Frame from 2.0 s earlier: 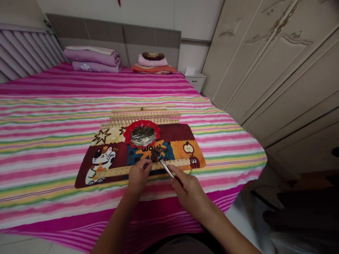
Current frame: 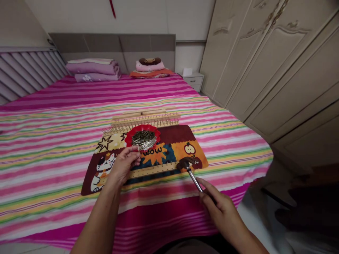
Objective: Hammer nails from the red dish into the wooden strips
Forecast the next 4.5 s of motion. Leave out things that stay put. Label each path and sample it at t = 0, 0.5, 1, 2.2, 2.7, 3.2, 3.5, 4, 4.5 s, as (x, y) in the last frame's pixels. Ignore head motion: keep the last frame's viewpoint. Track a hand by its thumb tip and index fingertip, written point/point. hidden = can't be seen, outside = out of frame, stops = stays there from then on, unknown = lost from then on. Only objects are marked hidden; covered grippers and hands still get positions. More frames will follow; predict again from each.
claw hammer with steel shaft: (195, 182) (194, 185) (194, 184) (161, 174) (170, 179) (189, 183) (190, 183) (187, 186) (186, 188)
small steel nail: (139, 150) (144, 166) (146, 166) (148, 168) (149, 169) hidden hidden hidden hidden
small steel nail: hidden hidden hidden hidden hidden hidden hidden (137, 141) (133, 147)
left hand: (141, 153)/(138, 148) (142, 169)/(142, 166) (146, 166)/(144, 164) (147, 169)/(148, 169) (147, 169)/(148, 169) (140, 146)/(143, 146) (140, 146)/(142, 148) (136, 141)/(136, 142) (132, 149)/(132, 147)
right hand: (201, 192)/(194, 179) (200, 195)/(193, 181) (199, 194)/(191, 181) (167, 181)/(156, 167) (176, 186)/(167, 172) (195, 191)/(188, 177) (196, 191)/(188, 178) (193, 195)/(185, 181) (192, 197)/(184, 183)

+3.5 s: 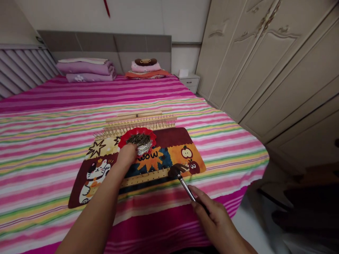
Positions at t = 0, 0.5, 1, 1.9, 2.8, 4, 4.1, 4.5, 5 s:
claw hammer with steel shaft: (188, 191) (185, 195) (184, 197) (182, 199) (168, 192) (187, 187) (188, 187) (188, 188) (183, 194)
small steel nail: hidden (131, 145) (127, 153) (133, 178) (138, 175) hidden hidden hidden hidden
small steel nail: hidden hidden hidden hidden hidden hidden hidden (137, 148) (125, 169)
left hand: (135, 150)/(137, 152) (130, 146)/(130, 147) (126, 155)/(126, 153) (133, 179)/(132, 178) (138, 175)/(138, 176) (134, 152)/(139, 151) (137, 151)/(141, 152) (137, 149)/(137, 149) (124, 172)/(124, 167)
right hand: (194, 201)/(186, 185) (191, 205)/(183, 189) (190, 208)/(182, 191) (188, 209)/(179, 193) (174, 204)/(166, 189) (192, 199)/(187, 184) (193, 199)/(188, 183) (194, 198)/(187, 184) (189, 206)/(181, 191)

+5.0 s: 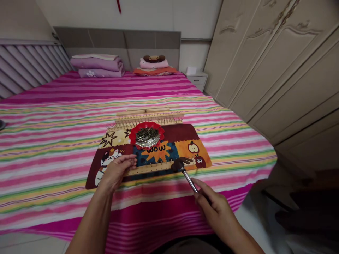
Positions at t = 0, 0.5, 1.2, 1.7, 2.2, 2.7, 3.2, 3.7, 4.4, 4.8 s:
claw hammer with steel shaft: (191, 183) (189, 185) (181, 187) (158, 173) (159, 179) (182, 183) (186, 185) (183, 187) (180, 191) (179, 192)
small steel nail: (136, 157) (140, 165) (142, 166) (143, 168) (143, 168) hidden hidden hidden hidden hidden
small steel nail: hidden hidden hidden hidden hidden hidden hidden (136, 144) (134, 168) (136, 165)
left hand: (136, 160)/(135, 157) (141, 164)/(138, 163) (142, 166)/(141, 166) (142, 167)/(142, 169) (142, 168)/(142, 169) (136, 150)/(138, 149) (142, 144)/(144, 145) (137, 143)/(134, 144) (134, 169)/(132, 167) (137, 165)/(135, 163)
right hand: (196, 193)/(189, 181) (194, 195)/(187, 182) (187, 197)/(180, 183) (163, 180)/(152, 167) (166, 186)/(155, 171) (189, 193)/(181, 179) (191, 192)/(182, 180) (189, 196)/(180, 183) (186, 202)/(177, 188) (186, 201)/(177, 186)

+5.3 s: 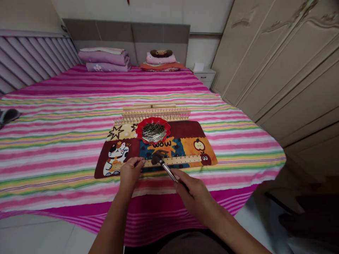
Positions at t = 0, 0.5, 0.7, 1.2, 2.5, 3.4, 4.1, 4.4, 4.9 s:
claw hammer with steel shaft: (170, 173) (158, 168) (171, 174) (183, 192) (201, 199) (203, 199) (202, 201) (198, 197) (177, 164)
wooden strip with rows of holes: (157, 162) (157, 162) (157, 162) (172, 160) (177, 159) stops
small steel nail: hidden hidden hidden hidden hidden (156, 151) (161, 157) stops
left hand: (145, 160)/(145, 161) (144, 161)/(144, 163) (141, 163)/(139, 159) (147, 166)/(147, 162) (150, 135)/(150, 136) (156, 152)/(154, 151) (162, 157)/(161, 157) (161, 158)/(161, 159) (161, 159)/(162, 160)
right hand: (177, 183)/(167, 169) (163, 173)/(152, 161) (177, 184)/(167, 169) (193, 207)/(179, 191) (206, 204)/(198, 196) (207, 204)/(200, 195) (208, 210)/(199, 197) (205, 206)/(195, 192) (182, 172)/(175, 159)

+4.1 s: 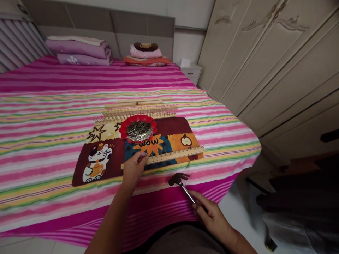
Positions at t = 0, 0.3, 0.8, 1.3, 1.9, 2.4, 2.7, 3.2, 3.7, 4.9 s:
claw hammer with steel shaft: (189, 195) (184, 193) (162, 163) (172, 189) (183, 198) (184, 199) (182, 199) (182, 199) (174, 183) (156, 165)
small steel nail: hidden hidden hidden hidden hidden (132, 130) (136, 155) (142, 157) (143, 158) (144, 160)
left hand: (148, 157)/(147, 157) (147, 157)/(148, 158) (147, 159)/(149, 160) (146, 159)/(147, 157) (136, 140)/(137, 140) (133, 133)/(133, 133) (138, 153)/(134, 154) (144, 157)/(141, 157) (143, 159)/(143, 159) (143, 159)/(144, 161)
right hand: (194, 203)/(187, 192) (191, 201)/(182, 188) (167, 170)/(160, 157) (180, 197)/(171, 184) (189, 205)/(179, 194) (189, 206)/(180, 192) (189, 207)/(178, 193) (188, 208)/(178, 195) (181, 192)/(171, 178) (161, 171)/(150, 157)

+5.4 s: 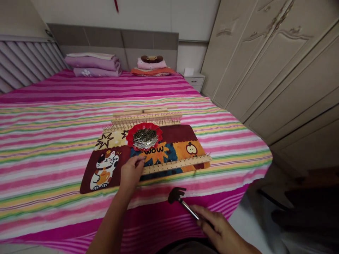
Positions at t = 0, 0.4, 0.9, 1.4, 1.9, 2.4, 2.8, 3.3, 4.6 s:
claw hammer with steel shaft: (191, 211) (194, 208) (193, 207) (195, 211) (194, 207) (185, 197) (156, 175) (183, 211) (192, 209)
small steel nail: hidden hidden (145, 138) (135, 163) (143, 167) (145, 169) (144, 170) hidden hidden
left hand: (144, 160)/(146, 158) (149, 143)/(150, 144) (145, 140)/(145, 139) (136, 164)/(132, 162) (145, 167)/(141, 166) (145, 169)/(145, 169) (144, 169)/(144, 171) (140, 167)/(141, 164) (137, 146)/(134, 147)
right hand: (198, 218)/(187, 206) (198, 212)/(190, 203) (199, 213)/(191, 204) (199, 217)/(191, 205) (200, 216)/(190, 200) (191, 206)/(181, 191) (163, 181)/(152, 168) (192, 220)/(178, 207) (196, 214)/(188, 205)

